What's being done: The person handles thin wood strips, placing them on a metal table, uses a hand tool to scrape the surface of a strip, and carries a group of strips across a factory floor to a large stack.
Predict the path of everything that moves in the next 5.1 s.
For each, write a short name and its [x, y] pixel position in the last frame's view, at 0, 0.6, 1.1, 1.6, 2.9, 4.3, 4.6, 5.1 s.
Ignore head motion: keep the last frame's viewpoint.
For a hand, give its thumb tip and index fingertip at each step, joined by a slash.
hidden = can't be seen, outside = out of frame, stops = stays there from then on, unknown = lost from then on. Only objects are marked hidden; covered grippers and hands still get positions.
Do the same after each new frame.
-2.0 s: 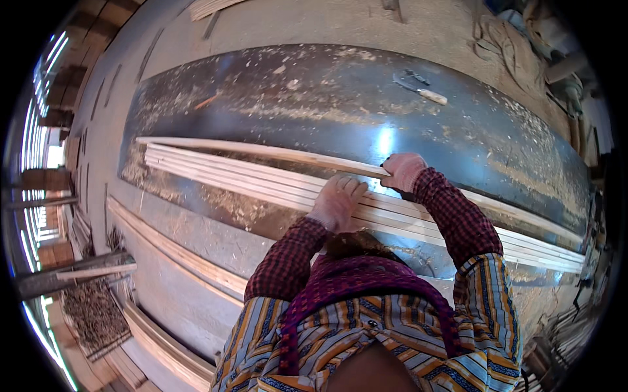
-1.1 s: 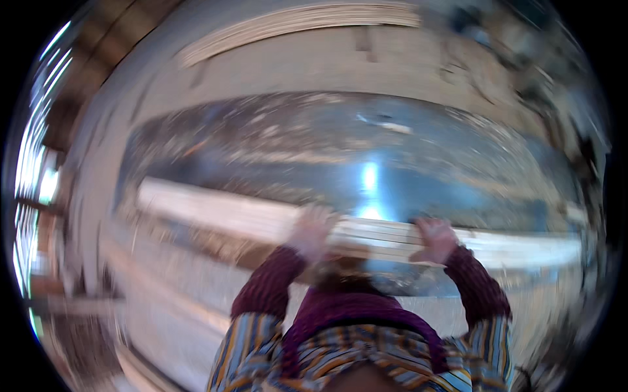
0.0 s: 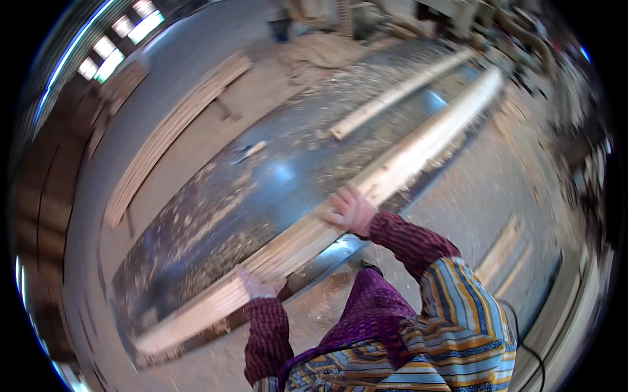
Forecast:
bundle of wood strips: [306, 240] [308, 262] [272, 327] outside outside hidden hidden outside
left hand: [237, 266]/[260, 264] [268, 285]/[272, 275] [260, 347]/[262, 332] outside unknown
right hand: [335, 218]/[323, 212] [387, 190]/[391, 190] [318, 271]/[326, 267] [288, 361]/[295, 351] outside unknown

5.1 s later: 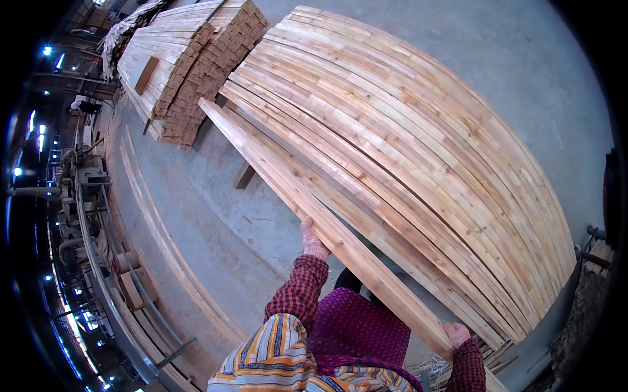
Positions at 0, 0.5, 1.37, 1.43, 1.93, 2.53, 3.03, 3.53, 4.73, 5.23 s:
bundle of wood strips: [358, 260] [379, 244] [381, 241] [383, 243] [397, 244] [381, 216] [381, 216] [381, 216] hidden hidden
left hand: [308, 216]/[321, 211] [329, 201]/[337, 199] [340, 194]/[343, 197] [345, 196]/[347, 198] [392, 230]/[394, 232] [364, 262]/[358, 258] [311, 334]/[317, 339] [232, 300]/[241, 294] [131, 285]/[138, 284] [123, 282]/[127, 282]
right hand: [446, 324]/[445, 329] [447, 302]/[447, 307] [440, 298]/[445, 291] [433, 302]/[436, 297] [437, 285]/[434, 284] [432, 291]/[432, 291] [429, 247]/[431, 249] [298, 234]/[307, 227] [148, 229]/[152, 223] [104, 246]/[107, 243]

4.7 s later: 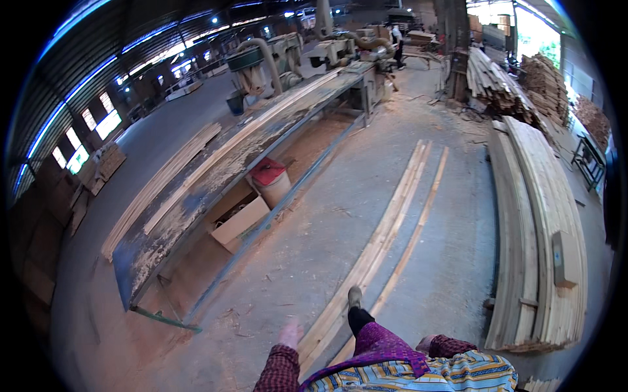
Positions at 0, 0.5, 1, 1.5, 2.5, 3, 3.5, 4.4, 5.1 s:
thin wood strip: [240, 137] [240, 137] [236, 147] [251, 158] [284, 139] [274, 142] [269, 152] hidden hidden
thin wood strip: hidden hidden [233, 136] [233, 136] [233, 136] [233, 136] [252, 144] hidden hidden
thin wood strip: hidden hidden hidden hidden hidden hidden [249, 150] [273, 136] [278, 130]
left hand: [296, 321]/[297, 321] [273, 257]/[274, 263] [225, 164]/[215, 159] [208, 201]/[207, 196] [260, 164]/[254, 165] [264, 151]/[258, 153] [263, 152]/[259, 154] [267, 162]/[257, 158] [264, 153]/[253, 147]
right hand: [415, 351]/[419, 349] [331, 202]/[334, 203] [302, 172]/[306, 174] [253, 151]/[252, 150] [260, 115]/[263, 118] [257, 120]/[259, 122] [277, 132]/[271, 130] [272, 138]/[270, 139] [284, 128]/[282, 129]

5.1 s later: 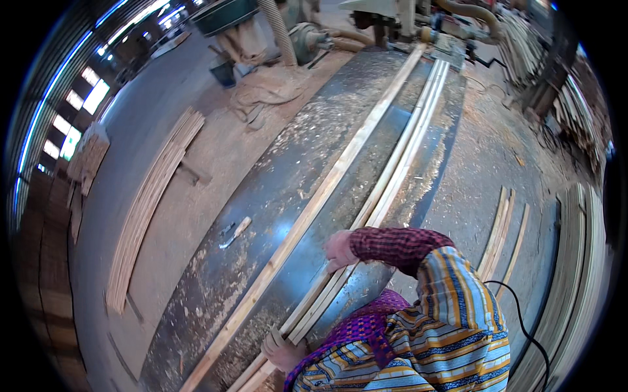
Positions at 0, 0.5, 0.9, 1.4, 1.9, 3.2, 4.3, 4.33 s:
thin wood strip: [294, 235] [294, 235] [294, 235] [294, 235] [294, 235] [289, 306] hidden hidden
bundle of wood strips: [334, 284] [330, 289] [344, 277] [338, 283] [339, 285] [308, 317] [334, 282] [334, 281]
left hand: [302, 334]/[277, 325] [301, 346]/[282, 338] [306, 336]/[282, 323] [308, 332]/[275, 316] [309, 332]/[280, 320] [310, 329]/[290, 317] [302, 342]/[282, 333] [302, 341]/[282, 332]
right hand: [342, 274]/[335, 257] [353, 286]/[338, 266] [359, 282]/[341, 258] [329, 265]/[341, 253] [338, 271]/[344, 257] [317, 286]/[315, 275] [356, 283]/[330, 259] [358, 282]/[331, 259]

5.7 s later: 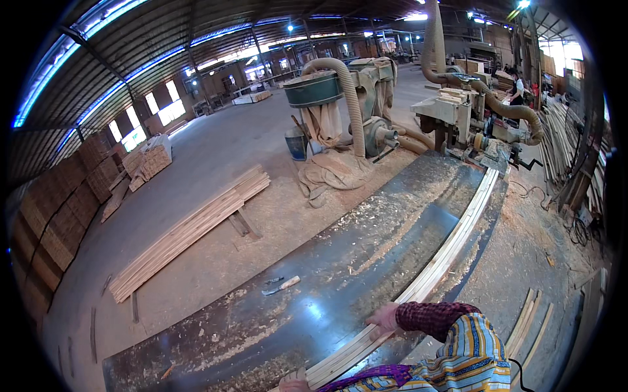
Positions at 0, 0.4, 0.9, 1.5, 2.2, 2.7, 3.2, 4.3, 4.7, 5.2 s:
bundle of wood strips: [378, 331] [377, 334] [365, 344] [360, 341] [344, 349] [363, 350] [351, 352] [371, 336] stops
thin wood strip: hidden hidden hidden [435, 189] [435, 189] [435, 189] [435, 189] [435, 189] [435, 189] [344, 267]
left hand: [306, 382]/[301, 370] [305, 381]/[300, 369] [307, 378]/[301, 365] [301, 365]/[293, 363] [286, 386]/[273, 377] [312, 391]/[298, 377] [298, 390]/[286, 378] [323, 387]/[307, 366] stops
right hand: [373, 337]/[370, 322] [358, 321]/[369, 316] [360, 343]/[358, 329] [356, 339]/[350, 322] [346, 344]/[340, 340] [381, 350]/[366, 327] [370, 354]/[353, 336] [373, 314]/[375, 305] [381, 306]/[385, 301] [365, 295]/[357, 282]

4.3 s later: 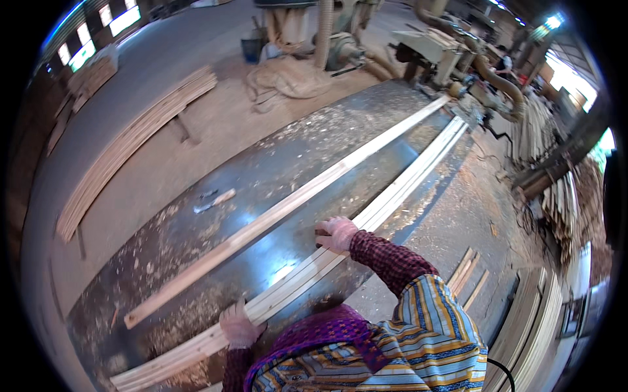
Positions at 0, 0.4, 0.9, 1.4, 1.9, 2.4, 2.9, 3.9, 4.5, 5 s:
bundle of wood strips: [314, 267] [317, 266] [317, 270] [266, 312] [268, 309] [273, 302] [305, 281] [316, 270] [310, 281] [315, 275]
thin wood strip: [285, 208] [285, 208] [291, 210] [228, 270] [246, 295] hidden hidden hidden hidden hidden
thin wood strip: hidden hidden [345, 202] [345, 202] [345, 202] [345, 202] [345, 202] [345, 202] [290, 229] [326, 251]
left hand: [264, 322]/[245, 298] [264, 323]/[239, 303] [267, 323]/[244, 302] [275, 327]/[252, 301] [274, 325]/[251, 299] [273, 329]/[247, 299] [267, 327]/[243, 304] [244, 310]/[239, 304] [266, 328]/[243, 305] [268, 328]/[242, 302]
right hand: [318, 241]/[320, 230] [327, 232]/[331, 227] [310, 217]/[301, 200] [279, 255]/[268, 234] [325, 249]/[326, 242] [320, 233]/[328, 233] [309, 242]/[321, 243] [319, 227]/[322, 224] [278, 235]/[277, 233] [310, 253]/[307, 248]

